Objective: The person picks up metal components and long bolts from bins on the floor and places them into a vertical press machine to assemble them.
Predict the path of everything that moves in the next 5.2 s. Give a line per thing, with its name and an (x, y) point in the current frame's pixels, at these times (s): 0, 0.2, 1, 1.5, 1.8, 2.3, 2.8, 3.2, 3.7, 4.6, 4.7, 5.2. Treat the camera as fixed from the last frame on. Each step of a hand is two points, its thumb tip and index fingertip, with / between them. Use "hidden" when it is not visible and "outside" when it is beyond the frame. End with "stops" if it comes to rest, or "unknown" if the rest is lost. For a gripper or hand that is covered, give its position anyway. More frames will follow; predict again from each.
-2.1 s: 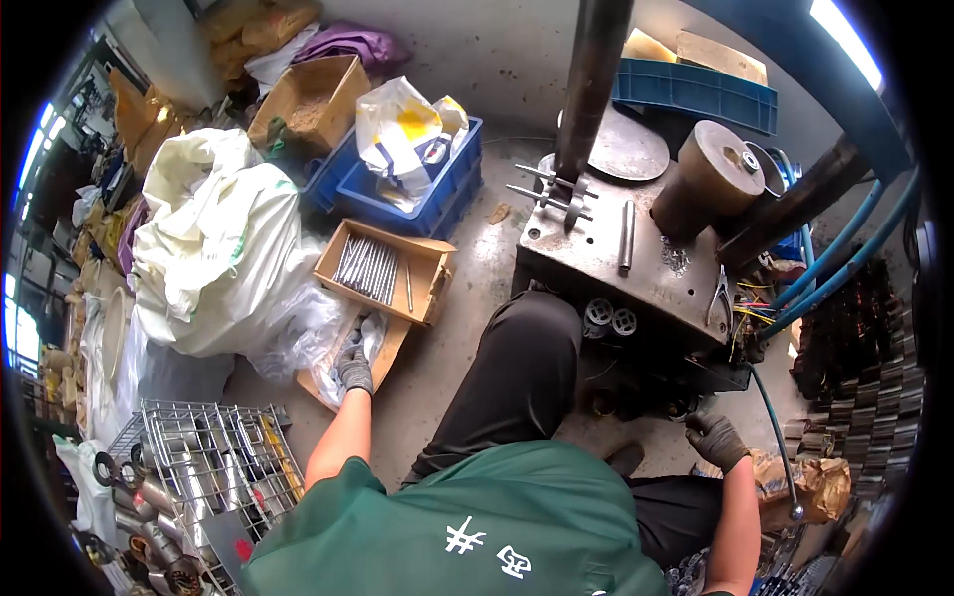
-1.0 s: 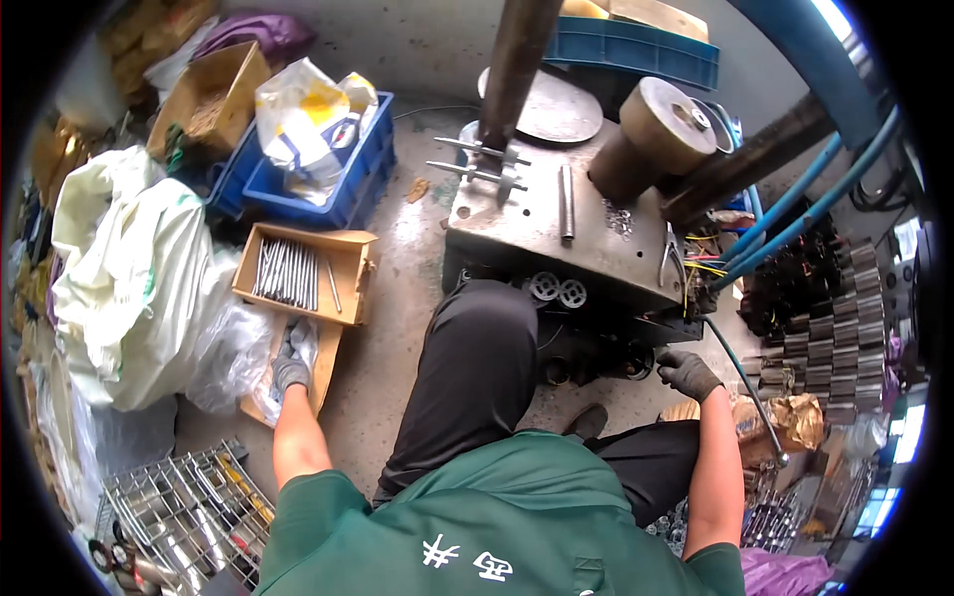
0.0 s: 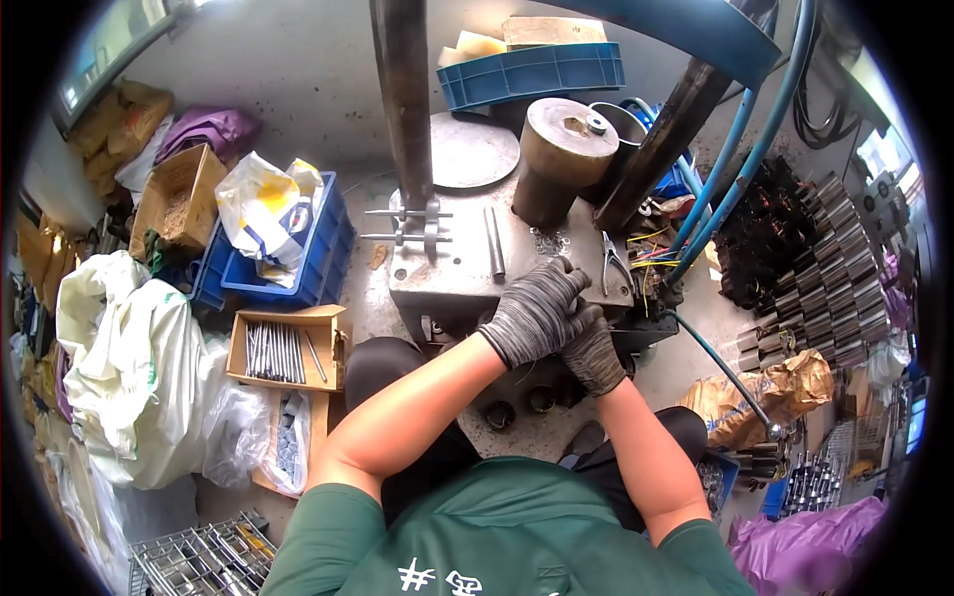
gray plastic sleeve: hidden hidden (576, 279) (588, 251) (594, 236) stops
gray plastic sleeve: hidden hidden hidden (538, 256) (541, 257) (560, 272) (409, 250) (301, 239) hidden hidden hidden hidden
left hand: (595, 309)/(583, 280) (588, 309)/(574, 313) (517, 214)/(525, 229) (528, 225)/(540, 237) (524, 229)/(549, 244) (534, 237)/(561, 256) (576, 298)/(585, 293) (269, 242)/(288, 242) (277, 257)/(287, 262) (389, 223)/(396, 226) (418, 216)/(423, 217) (423, 210)/(431, 211)
right hand: (542, 326)/(547, 304) (548, 338)/(549, 327) (565, 298)/(560, 282) (595, 249)/(593, 241) (619, 224)/(612, 211) (582, 277)/(577, 266) (573, 313)/(570, 293) (617, 338)/(622, 313) (603, 357)/(599, 343) (609, 268)/(616, 248) (611, 247)/(619, 228) (601, 235)/(605, 226)

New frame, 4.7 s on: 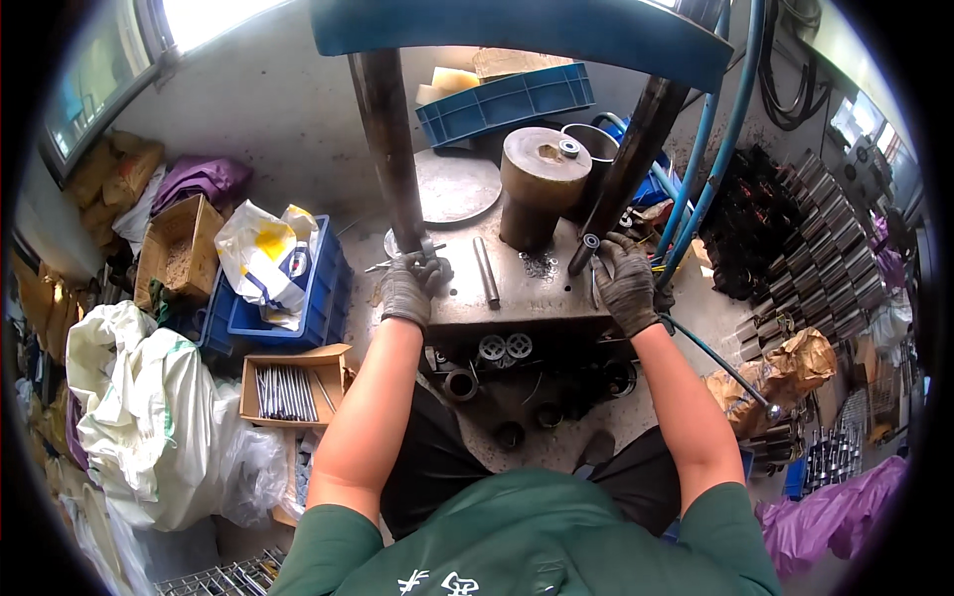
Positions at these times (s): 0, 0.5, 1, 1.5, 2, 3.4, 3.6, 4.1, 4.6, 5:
steel shaft with two round discs: (420, 271) (421, 275) (450, 279) (435, 291) (510, 131) (564, 109) stops
blue lever with metal ball knob: (720, 359) (720, 359) (720, 359) (720, 359) (730, 364) (708, 372) (701, 384) (710, 378) (706, 379) (726, 356)
left hand: (415, 252)/(420, 253) (419, 246)/(427, 247) (465, 277)/(459, 270) (448, 283)/(439, 286) (536, 168)/(526, 139) (577, 129)/(558, 105) stops
right hand: (599, 262)/(604, 243) (589, 252)/(591, 242) (577, 157)/(581, 149) (586, 212)/(592, 195) (744, 386)/(752, 361) (710, 435)/(711, 419) (696, 456)/(699, 442) (711, 439)/(711, 425) (706, 449)/(705, 432) (749, 381)/(758, 358)

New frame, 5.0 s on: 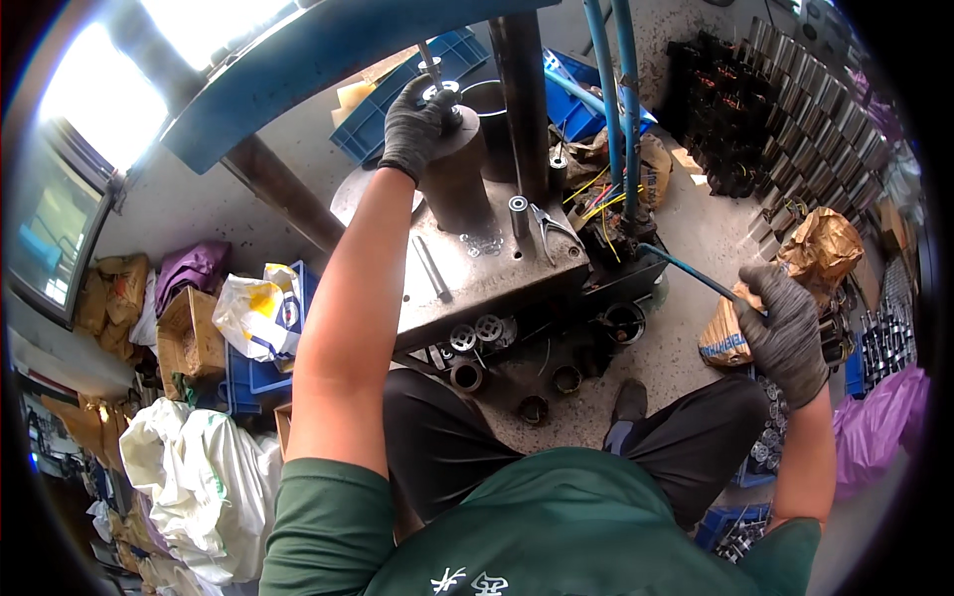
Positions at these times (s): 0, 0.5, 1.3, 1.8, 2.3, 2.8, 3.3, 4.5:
steel shaft with two round discs: (437, 85) (434, 85) (436, 85) (434, 84) (437, 82) (440, 81) (430, 82) (767, 397)
blue lever with metal ball knob: (707, 280) (703, 240) (701, 304) (699, 305) (704, 299) (714, 223) (709, 193) (723, 290)
left hand: (456, 92)/(442, 78) (447, 91)/(436, 76) (449, 93)/(438, 76) (451, 93)/(441, 76) (451, 91)/(448, 85) (460, 91)/(455, 84) (458, 104)/(446, 82) (579, 347)/(579, 330)
right hand: (743, 303)/(748, 272) (737, 192)/(734, 162) (716, 390)/(713, 372) (718, 389)/(712, 373) (727, 356)/(721, 334) (742, 143)/(745, 122) (704, 79)/(708, 74) (776, 408)/(752, 394)

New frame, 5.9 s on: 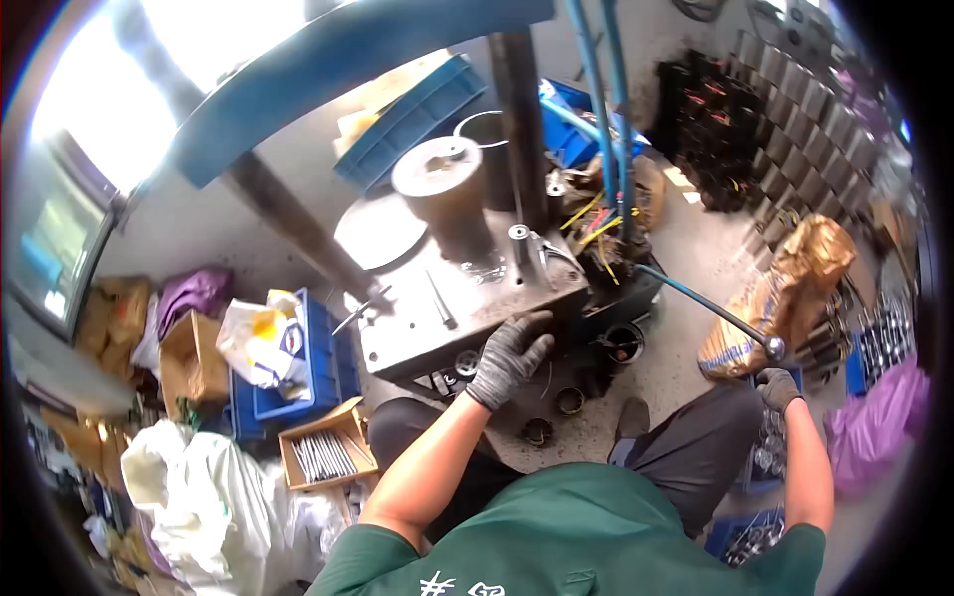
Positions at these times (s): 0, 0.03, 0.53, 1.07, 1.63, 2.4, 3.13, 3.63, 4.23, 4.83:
steel shaft with two round discs: (362, 308) (362, 308) (370, 306) (368, 300) (365, 324) (384, 298) (365, 222) (410, 116) (428, 116) (430, 119)
blue lever with metal ball knob: (708, 304) (708, 304) (708, 304) (708, 304) (708, 304) (708, 304) (688, 295) (689, 297) (694, 301) (688, 323)
left hand: (536, 346)/(535, 322) (524, 331)/(521, 310) (341, 319)/(357, 311) (354, 289)/(363, 290) (344, 292)/(365, 292) (402, 302)/(392, 288) (405, 237)/(391, 210) (436, 134)/(424, 114) (449, 133)/(428, 108) (448, 135)/(429, 106)
right hand: (752, 388)/(753, 384) (750, 378)/(750, 372) (653, 348)/(635, 348) (525, 240)/(520, 221) (527, 220)/(522, 206) (460, 151)/(465, 143) (700, 335)/(702, 298) (710, 350)/(707, 316) (711, 360)/(709, 324) (703, 400)/(703, 373)

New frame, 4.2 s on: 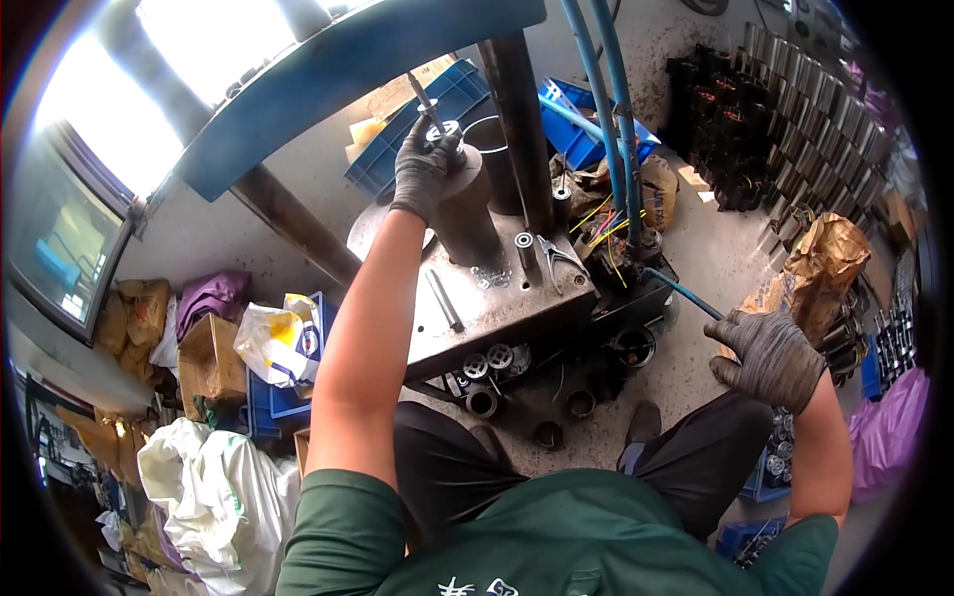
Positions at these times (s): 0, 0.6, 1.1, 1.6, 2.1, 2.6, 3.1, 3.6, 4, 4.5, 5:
blue lever with metal ball knob: (704, 305) (694, 327) (696, 320) (696, 321) (697, 327) (695, 321) (692, 280) (687, 305) (695, 324) (698, 321) (697, 272)
left hand: (458, 136)/(437, 112) (457, 139)/(437, 110) (462, 137)/(442, 109) (460, 135)/(440, 110) (462, 136)/(443, 110) (454, 139)/(434, 112) (454, 136)/(449, 124) (452, 134)/(446, 126) (457, 135)/(453, 125) stops
right hand: (717, 367)/(716, 330) (708, 408)/(710, 380) (716, 397)/(718, 369) (718, 406)/(718, 381) (716, 411)/(715, 385) (718, 402)/(716, 377) (741, 251)/(743, 221) (722, 346)/(719, 316) (715, 400)/(713, 377) (721, 393)/(717, 369) (739, 224)/(740, 195)

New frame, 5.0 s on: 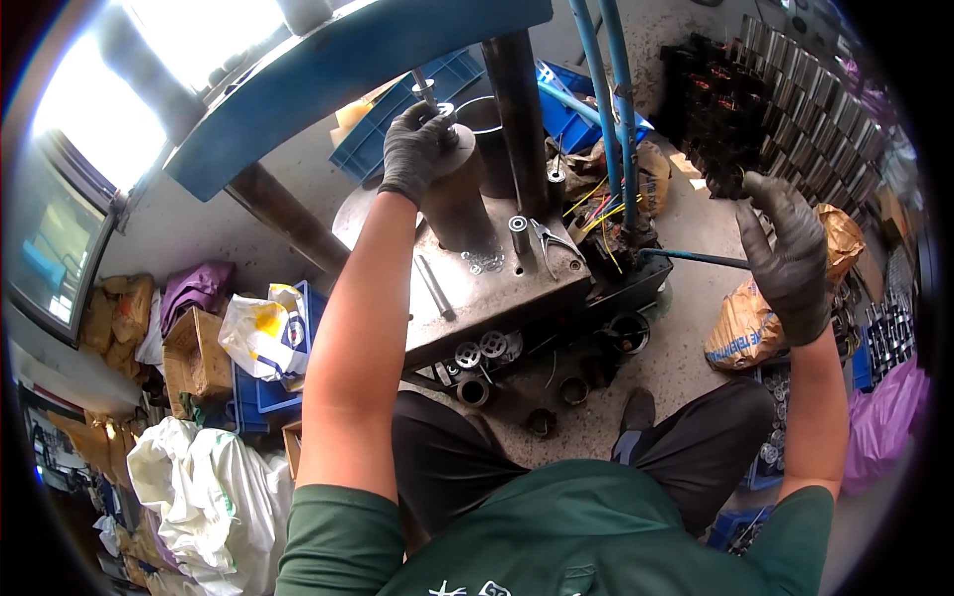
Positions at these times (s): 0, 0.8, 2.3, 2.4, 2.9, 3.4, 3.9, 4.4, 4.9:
steel shaft with two round discs: (429, 103) (458, 148) (765, 548) (768, 537) hidden hidden hidden hidden hidden
blue lever with metal ball knob: (711, 259) (730, 251) (707, 291) stops
left hand: (458, 113)/(453, 102) (495, 163)/(475, 137) (555, 370)/(559, 358) (561, 374)/(567, 359) (566, 368)/(564, 351) (433, 318)/(437, 305) (327, 452)/(324, 454) (342, 446)/(315, 441) (346, 448)/(315, 445)
right hand: (752, 212)/(753, 183) (769, 172)/(764, 156) (763, 538)/(771, 539) (763, 542)/(768, 543) (786, 422)/(791, 412) (684, 347)/(681, 335) (670, 321)/(660, 310) (665, 307)/(661, 299) (667, 315)/(663, 306)

